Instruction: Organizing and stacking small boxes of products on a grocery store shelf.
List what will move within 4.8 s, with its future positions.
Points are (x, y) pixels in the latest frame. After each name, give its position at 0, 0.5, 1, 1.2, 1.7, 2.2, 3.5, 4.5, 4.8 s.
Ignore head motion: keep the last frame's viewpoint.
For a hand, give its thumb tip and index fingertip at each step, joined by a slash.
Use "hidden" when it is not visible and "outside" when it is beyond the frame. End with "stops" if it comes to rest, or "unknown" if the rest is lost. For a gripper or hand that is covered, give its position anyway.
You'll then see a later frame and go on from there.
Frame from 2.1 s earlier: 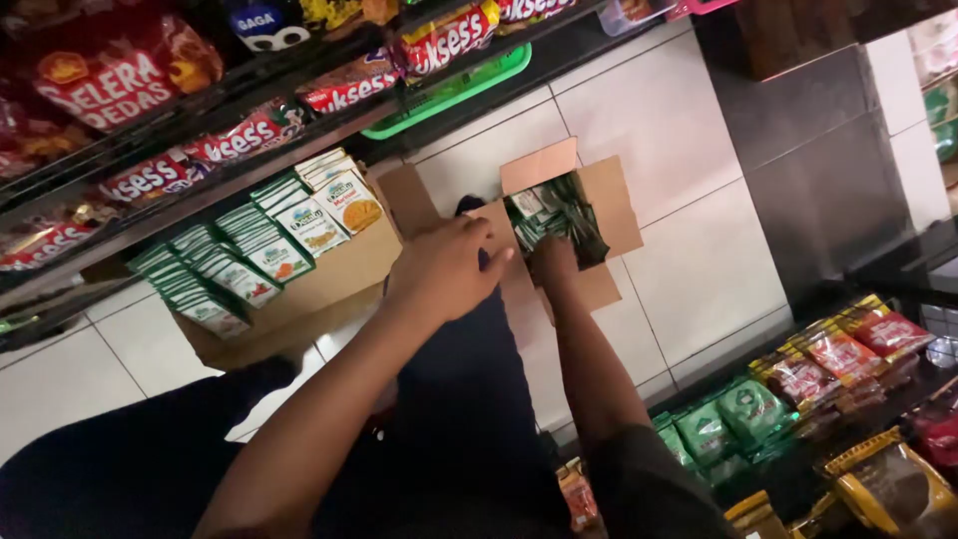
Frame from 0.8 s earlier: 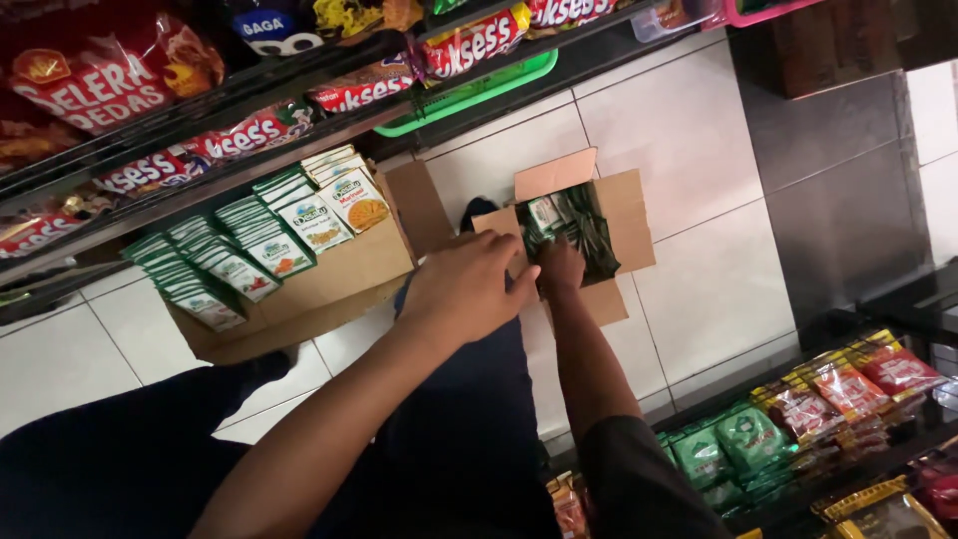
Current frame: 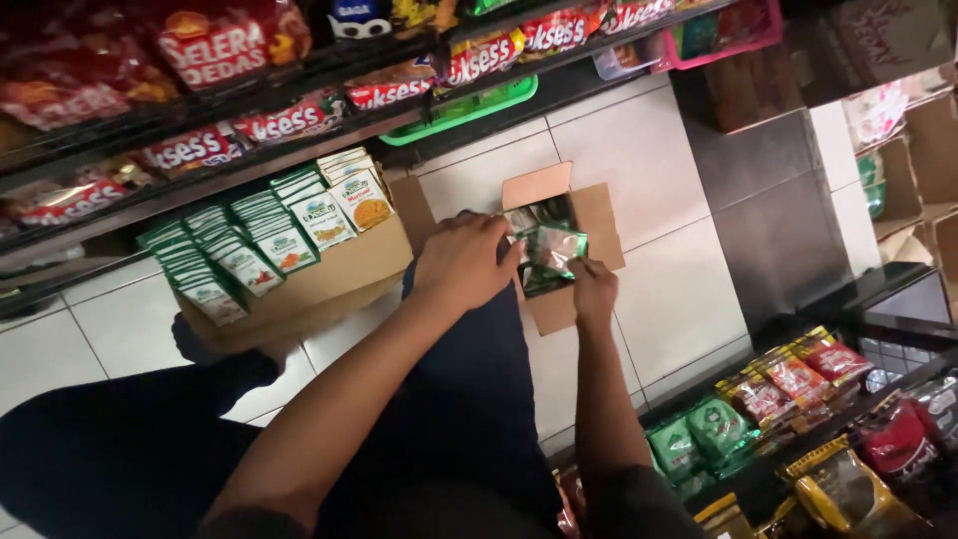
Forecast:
bunch of green and white turmeric sachets: (554, 252) (474, 255) (270, 319) (267, 317) (225, 290) (195, 261) (158, 244) (157, 239) (148, 238)
green and white turmeric sachet: hidden hidden (280, 321) (283, 318) (295, 273) (311, 260) hidden hidden hidden
green and white turmeric sachet: hidden hidden hidden hidden (235, 288) (202, 254) (163, 237) (161, 231) (153, 231)
left hand: (519, 247)/(499, 237) (486, 301)/(457, 193) (272, 327)/(294, 313) (259, 338)/(275, 304) (225, 304)/(245, 278) (206, 273)/(216, 257) (166, 253)/(183, 237) (164, 248)/(183, 233) (156, 246)/(174, 229)
right hand: (573, 263)/(572, 259) (489, 268)/(487, 276) (277, 305)/(286, 258) (301, 303)/(301, 275) (301, 259)/(305, 242) (325, 255)/(327, 240) (328, 276)/(328, 268) (285, 230)/(300, 216) (259, 237)/(233, 228)

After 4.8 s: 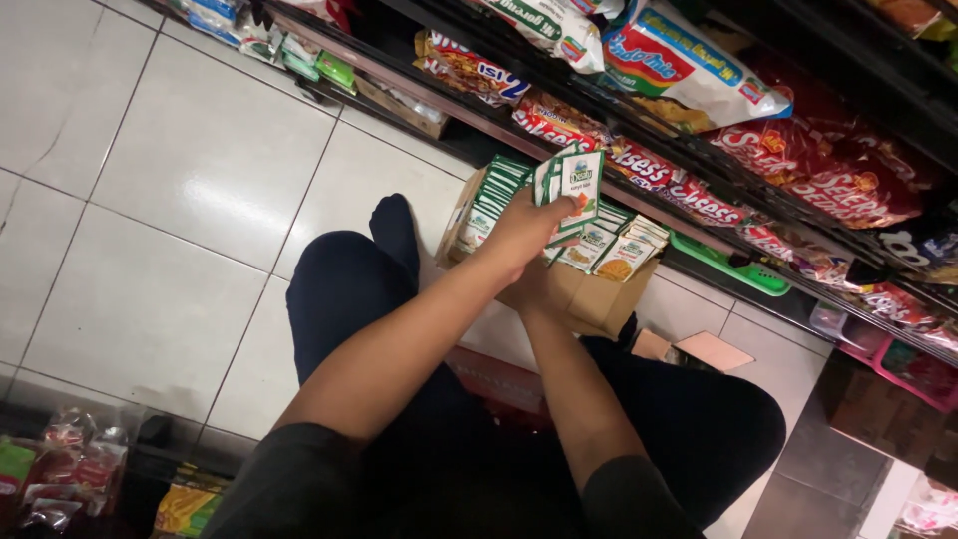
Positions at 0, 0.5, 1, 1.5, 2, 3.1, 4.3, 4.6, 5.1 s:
bunch of green and white turmeric sachets: (567, 184) (577, 206) (566, 205) (570, 200) (572, 203) (596, 238) (595, 213) stops
green and white turmeric sachet: (578, 186) (594, 212) (604, 245) (553, 258) (551, 257) hidden hidden hidden hidden
green and white turmeric sachet: hidden hidden (575, 217) (582, 211) (584, 213) (613, 256) (557, 266) (554, 263) (558, 258)
left hand: (578, 201)/(581, 193) (581, 225)/(582, 206) (578, 232)/(575, 212) (583, 222)/(578, 196) (582, 222)/(580, 196) (601, 262)/(592, 238) (593, 234)/(594, 210) (590, 234)/(590, 213) (590, 234)/(586, 211)
right hand: (546, 213)/(542, 192) (557, 239)/(557, 226) (603, 260)/(612, 247) (550, 271)/(567, 260) (545, 269)/(577, 256) (611, 262)/(616, 252) (561, 272)/(584, 259) (528, 282)/(532, 276) (530, 269)/(540, 262)

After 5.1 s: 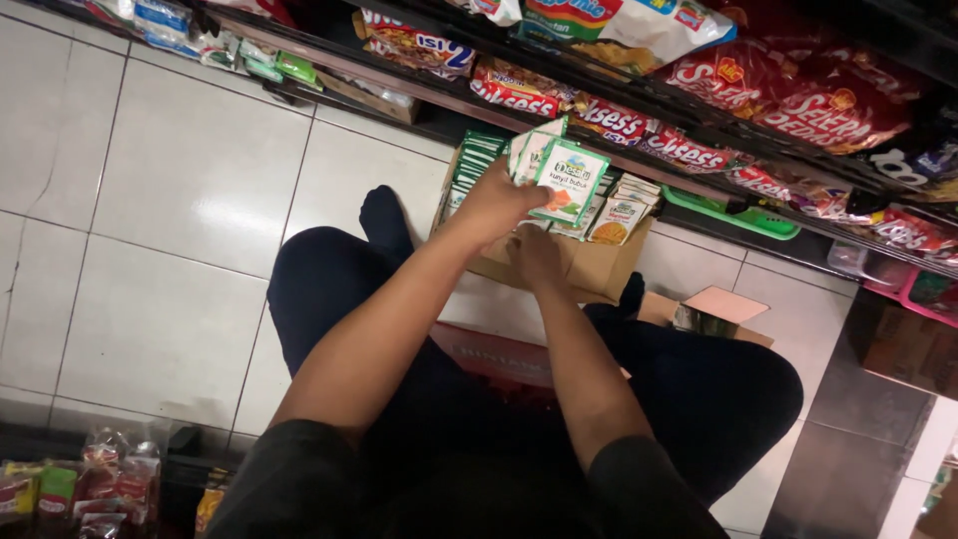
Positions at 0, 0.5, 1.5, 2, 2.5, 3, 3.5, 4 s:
bunch of green and white turmeric sachets: (549, 171) (548, 169) (550, 170) (546, 166) (529, 160) (534, 155) (536, 159) (544, 170)
green and white turmeric sachet: (569, 181) (567, 179) (568, 180) (566, 178) (554, 184) (533, 230) (531, 227) (524, 231)
green and white turmeric sachet: hidden hidden hidden hidden hidden (537, 155) (537, 159) (553, 171)
left hand: (547, 193)/(543, 171) (548, 193)/(549, 170) (550, 191)/(551, 173) (551, 191)/(554, 166) (543, 192)/(541, 168) (544, 182)/(535, 143) (550, 184)/(540, 146) (544, 190)/(545, 169)
right hand: (509, 242)/(518, 234) (484, 243)/(491, 231) (505, 247)/(512, 242) (505, 253)/(513, 249) (581, 199)/(561, 187) (543, 242)/(554, 236) (537, 237)/(561, 220) (581, 201)/(565, 204)

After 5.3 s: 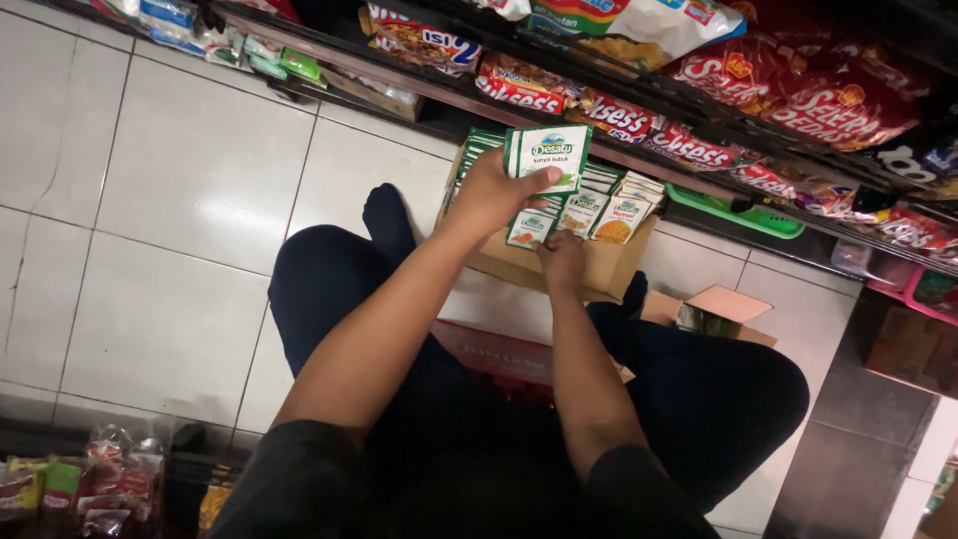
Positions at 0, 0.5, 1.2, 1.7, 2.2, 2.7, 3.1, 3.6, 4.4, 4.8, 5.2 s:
bunch of green and white turmeric sachets: (546, 160) (544, 164) (539, 157) (543, 162) (542, 164) (546, 170) (558, 211) (525, 245) (523, 233) (533, 223) (531, 222)
green and white turmeric sachet: (551, 160) (552, 166) (529, 238) (529, 236) (526, 238) (522, 237) (522, 237) hidden hidden hidden hidden
left hand: (555, 173)/(553, 164) (553, 179)/(549, 163) (543, 157)/(542, 141) (546, 162)/(543, 146) (547, 163)/(543, 153) (537, 163)/(540, 172) (550, 194)/(546, 182) (555, 189)/(548, 172) (551, 183)/(549, 172) (555, 185)/(551, 175) (561, 180)/(557, 168)
right hand: (533, 246)/(551, 243) (585, 203)/(570, 204) (536, 255)/(549, 250) (528, 253)/(546, 255) (534, 254)/(549, 245) (573, 208)/(572, 205) (552, 221)/(558, 206) (522, 253)/(534, 233) (511, 249)/(513, 245) stops

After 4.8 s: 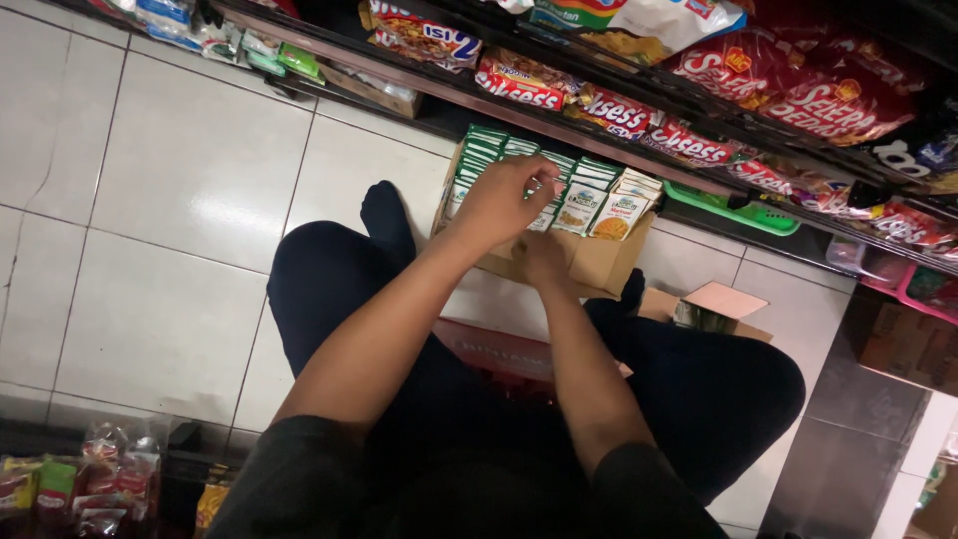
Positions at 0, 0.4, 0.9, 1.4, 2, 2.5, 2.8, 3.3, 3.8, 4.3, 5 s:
bunch of green and white turmeric sachets: (534, 225) (533, 223) (520, 226) (507, 228) stops
bunch of green and white chili sachets: hidden hidden hidden hidden hidden hidden hidden (674, 351) (764, 368) (579, 270) (477, 141)
green and white chili sachet: hidden hidden hidden hidden hidden hidden hidden hidden hidden (581, 270) (543, 210)
left hand: (556, 186)/(553, 176) (563, 181)/(558, 170) (581, 238)/(582, 223) (745, 389)/(757, 376) (748, 379)/(742, 356) (750, 382)/(744, 360) (752, 379)/(745, 357) (750, 380)/(740, 360) (745, 362)/(731, 349) (583, 240)/(603, 239) (479, 142)/(474, 118)
right hand: (516, 248)/(519, 244) (512, 250)/(518, 246) (652, 242)/(661, 215) (632, 367)/(631, 372) (650, 346)/(660, 347) (649, 345)/(657, 336) (654, 344)/(662, 340) (675, 354)/(677, 350) (766, 383)/(763, 380) (599, 331)/(623, 291) (565, 215)/(570, 208)

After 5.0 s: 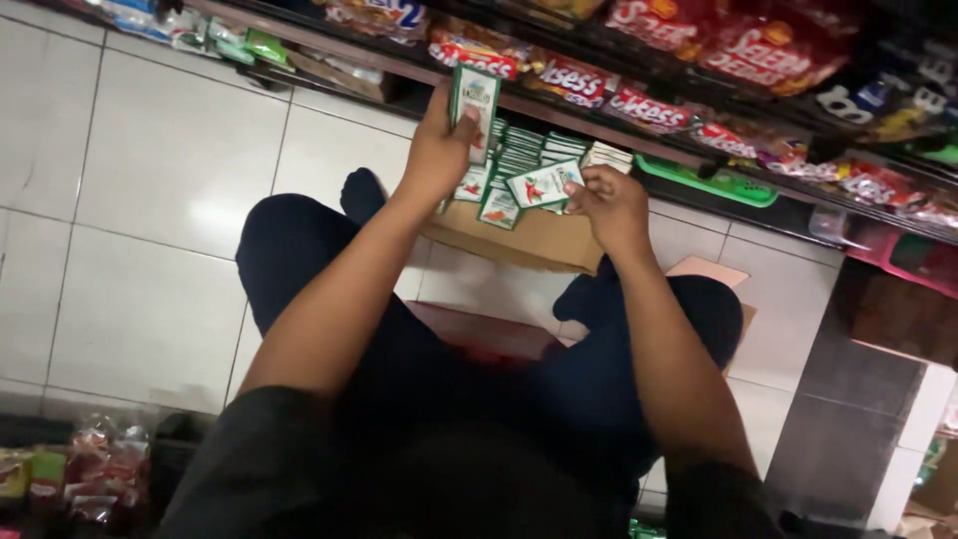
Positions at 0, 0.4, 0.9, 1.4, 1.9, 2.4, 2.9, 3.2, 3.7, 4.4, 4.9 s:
bunch of green and white chili sachets: (474, 112) (491, 116) (494, 116) (499, 117) (504, 118) (505, 118) (500, 123) (503, 118) (486, 99) (496, 102) (498, 106)
green and white chili sachet: (545, 184) (502, 184) hidden hidden hidden hidden hidden hidden hidden hidden hidden
green and white chili sachet: (476, 112) (492, 116) (496, 116) (500, 117) (506, 118) (506, 118) (501, 124) (535, 137) (509, 181) hidden hidden
left hand: (476, 112)/(472, 88) (490, 115)/(479, 87) (492, 114)/(483, 86) (497, 115)/(487, 88) (501, 117)/(493, 89) (501, 118)/(493, 90) (501, 137)/(497, 101) (513, 153)/(507, 111) (479, 112)/(471, 81) (488, 118)/(481, 83) (491, 120)/(482, 84)
right hand: (566, 188)/(572, 182) (514, 179)/(514, 181) (506, 175)/(518, 151) (496, 170)/(506, 155) (448, 216)/(457, 184) (457, 221)/(469, 206) (481, 212)/(491, 215) (565, 148)/(543, 141) (504, 192)/(510, 186) (492, 194)/(505, 194) (468, 201)/(472, 187)

